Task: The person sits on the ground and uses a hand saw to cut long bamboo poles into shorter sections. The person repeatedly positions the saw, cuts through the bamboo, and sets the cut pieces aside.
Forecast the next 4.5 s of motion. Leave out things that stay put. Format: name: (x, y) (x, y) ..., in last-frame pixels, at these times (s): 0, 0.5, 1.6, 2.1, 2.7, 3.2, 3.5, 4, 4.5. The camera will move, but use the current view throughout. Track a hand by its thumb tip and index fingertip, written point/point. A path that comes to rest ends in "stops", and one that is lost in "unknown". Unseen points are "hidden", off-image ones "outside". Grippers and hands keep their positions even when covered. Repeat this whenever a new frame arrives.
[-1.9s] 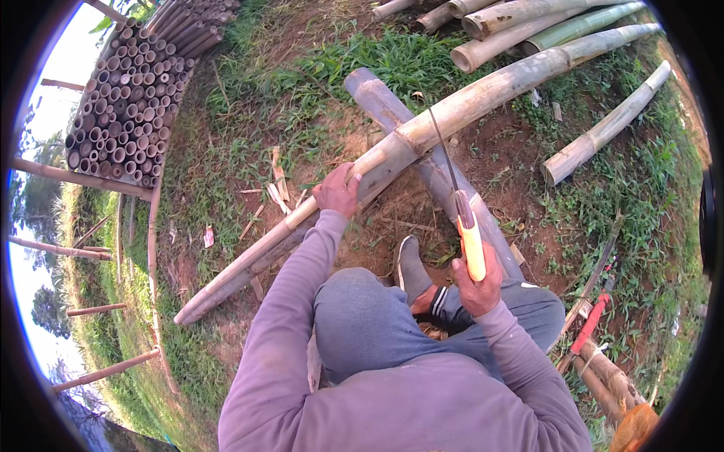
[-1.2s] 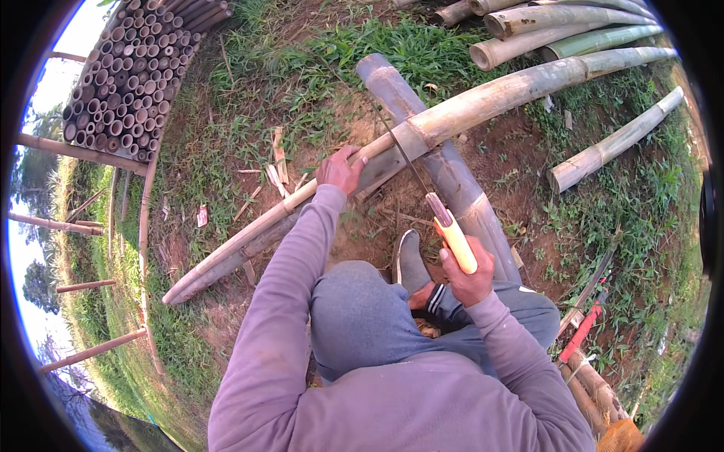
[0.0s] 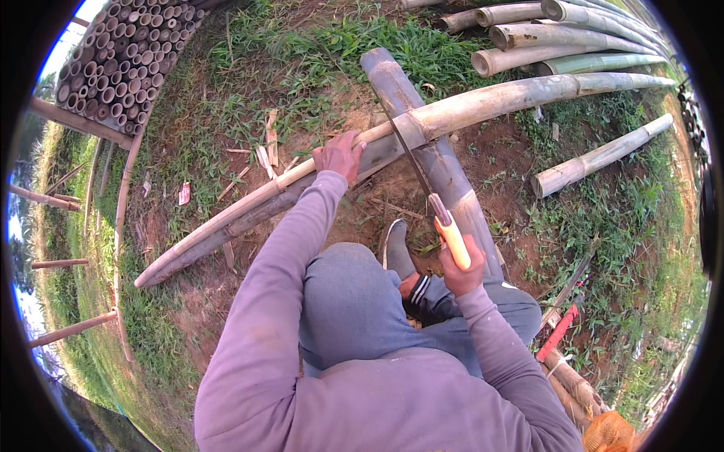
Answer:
hand saw with orange handle: (436, 203) (416, 160) (433, 201) (430, 191) (437, 211) (430, 187) (420, 161) (432, 192) (444, 224)
thin bamboo measuring stick: (255, 199) (253, 271) (231, 263) stops
left hand: (363, 148)/(353, 136) (346, 245)/(342, 228) (339, 185)/(328, 148) (339, 186)/(330, 147) (338, 189)/(327, 149) (339, 188)/(330, 148) (343, 187)/(333, 145) (340, 188)/(330, 148) (338, 188)/(328, 148)
right hand: (443, 246)/(448, 244) (423, 195)/(440, 167) (442, 242)/(455, 217) (439, 228)/(452, 205) (446, 253)/(459, 227) (439, 228)/(451, 204) (430, 197)/(443, 172) (442, 231)/(454, 207) (451, 266)/(465, 239)

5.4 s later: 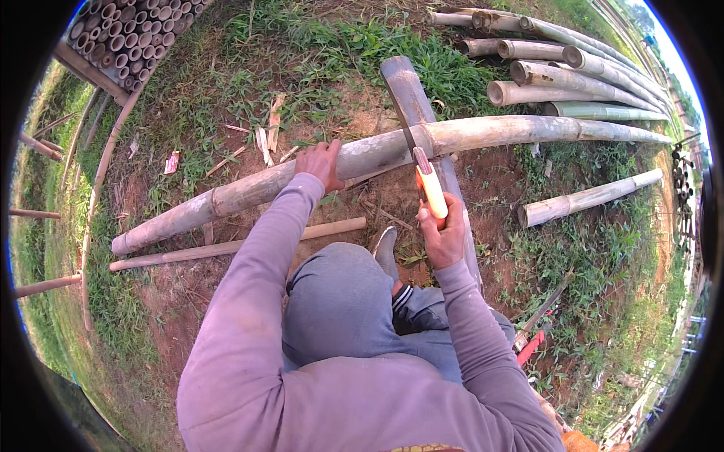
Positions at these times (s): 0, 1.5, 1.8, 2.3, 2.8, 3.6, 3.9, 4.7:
hand saw with orange handle: (420, 157) (444, 240) (422, 141) (451, 259) (434, 210) (433, 199) (444, 244) (425, 165)
right hand: (421, 210)/(433, 198) (443, 269)/(451, 262) (422, 179)/(432, 178) (454, 298)/(466, 275) (436, 252)/(452, 230) (438, 233)/(452, 215) (444, 286)/(459, 263) (430, 205)/(447, 188)

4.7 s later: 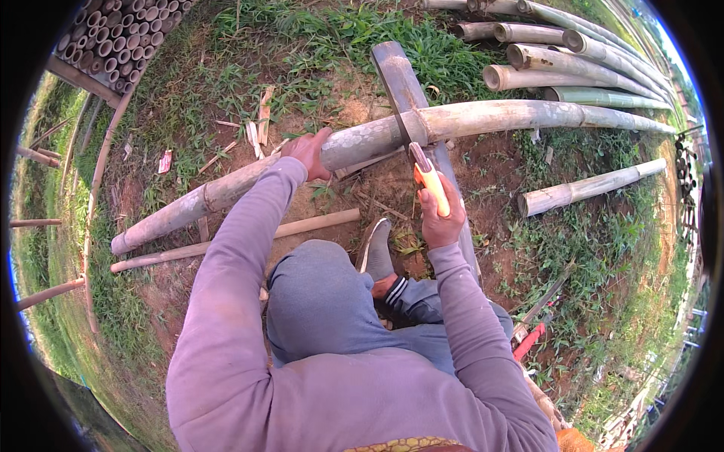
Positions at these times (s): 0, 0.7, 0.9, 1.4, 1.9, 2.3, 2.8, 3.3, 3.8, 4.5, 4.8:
hand saw with orange handle: (416, 153) (419, 157) (420, 153) (421, 152) (447, 188) (431, 173) (429, 170) (439, 191) (437, 194) (422, 143) (437, 194)
right hand: (423, 194)/(440, 175) (423, 200)/(440, 179) (425, 193)/(437, 174) (429, 204)/(451, 181) (453, 233)/(465, 213) (439, 218)/(451, 197) (433, 211)/(449, 189) (445, 227)/(453, 207) (443, 236)/(456, 215) (429, 187)/(440, 167) (443, 236)/(456, 215)

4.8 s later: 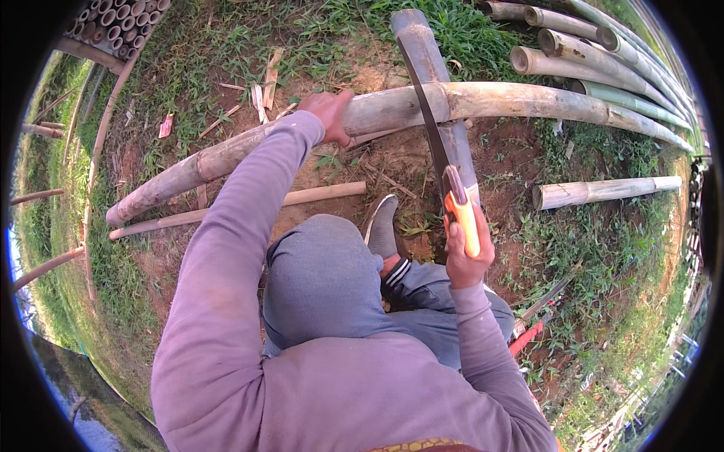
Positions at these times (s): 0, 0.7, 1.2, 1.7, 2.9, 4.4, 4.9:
hand saw with orange handle: (451, 176) (443, 122) (440, 125) (440, 131) (434, 94) (432, 93) (435, 110)
long thick bamboo pole: (447, 102) (453, 99) (452, 99) (451, 99) (462, 99) (461, 101) (454, 100)
left hand: (343, 143)/(349, 96) (345, 142)/(346, 101) (344, 141)/(344, 103) (343, 142)/(344, 97) (365, 137)/(359, 98) stops
right hand: (453, 223)/(470, 201) (447, 164)/(459, 146) (440, 169)/(458, 150) (439, 175)/(455, 157) (438, 121)/(452, 122) (431, 123)/(445, 124) (431, 158)/(446, 155)

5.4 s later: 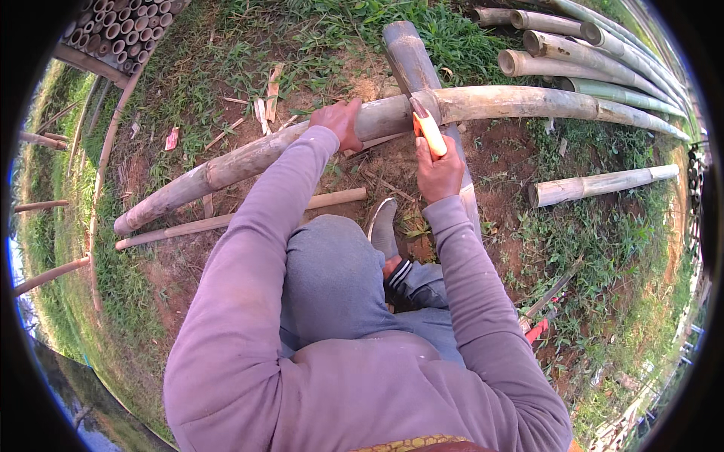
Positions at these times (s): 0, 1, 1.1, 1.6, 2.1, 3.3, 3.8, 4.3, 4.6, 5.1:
hand saw with orange handle: (416, 106) (416, 108) (424, 139) (421, 131) (418, 120) (440, 215) (435, 193) (431, 170) (421, 122) (421, 152)
right hand: (421, 142)/(434, 141) (418, 139)/(429, 141) (425, 180)/(436, 179) (423, 170)/(433, 169) (420, 154)/(429, 156) (438, 256)/(446, 251) (437, 239)/(447, 234) (436, 211)/(443, 211) (422, 160)/(432, 161) (417, 193)/(424, 190)

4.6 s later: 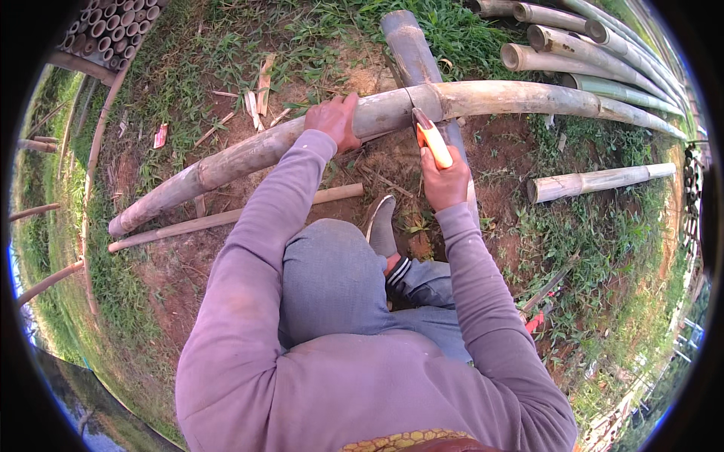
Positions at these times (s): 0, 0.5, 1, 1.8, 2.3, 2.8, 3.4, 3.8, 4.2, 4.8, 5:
hand saw with orange handle: (420, 116) (420, 147) (428, 207) (439, 202) (440, 219) (426, 173) (411, 150) (414, 147) (416, 155) (425, 144) (426, 133)
long thick bamboo pole: (438, 101) (433, 103) (430, 100) (420, 100) (426, 113) (430, 124) (423, 104) (424, 103) (424, 101) (431, 104) (433, 102)
left hand: (356, 141)/(349, 105) (353, 147)/(342, 111) (348, 143)/(343, 97) (346, 143)/(340, 96) (348, 159)/(344, 113) (353, 170)/(348, 122) (345, 149)/(340, 104) (346, 144)/(342, 100) (341, 132)/(346, 95) (341, 142)/(346, 96) (344, 143)/(344, 105)
right hand: (421, 156)/(431, 157) (415, 190)/(422, 186) (429, 243)/(437, 242) (440, 250)/(448, 246) (442, 269)/(450, 260) (423, 217)/(433, 216) (410, 195)/(419, 192) (412, 192)/(421, 187) (413, 201)/(424, 195) (425, 187)/(437, 180) (429, 176)/(440, 169)

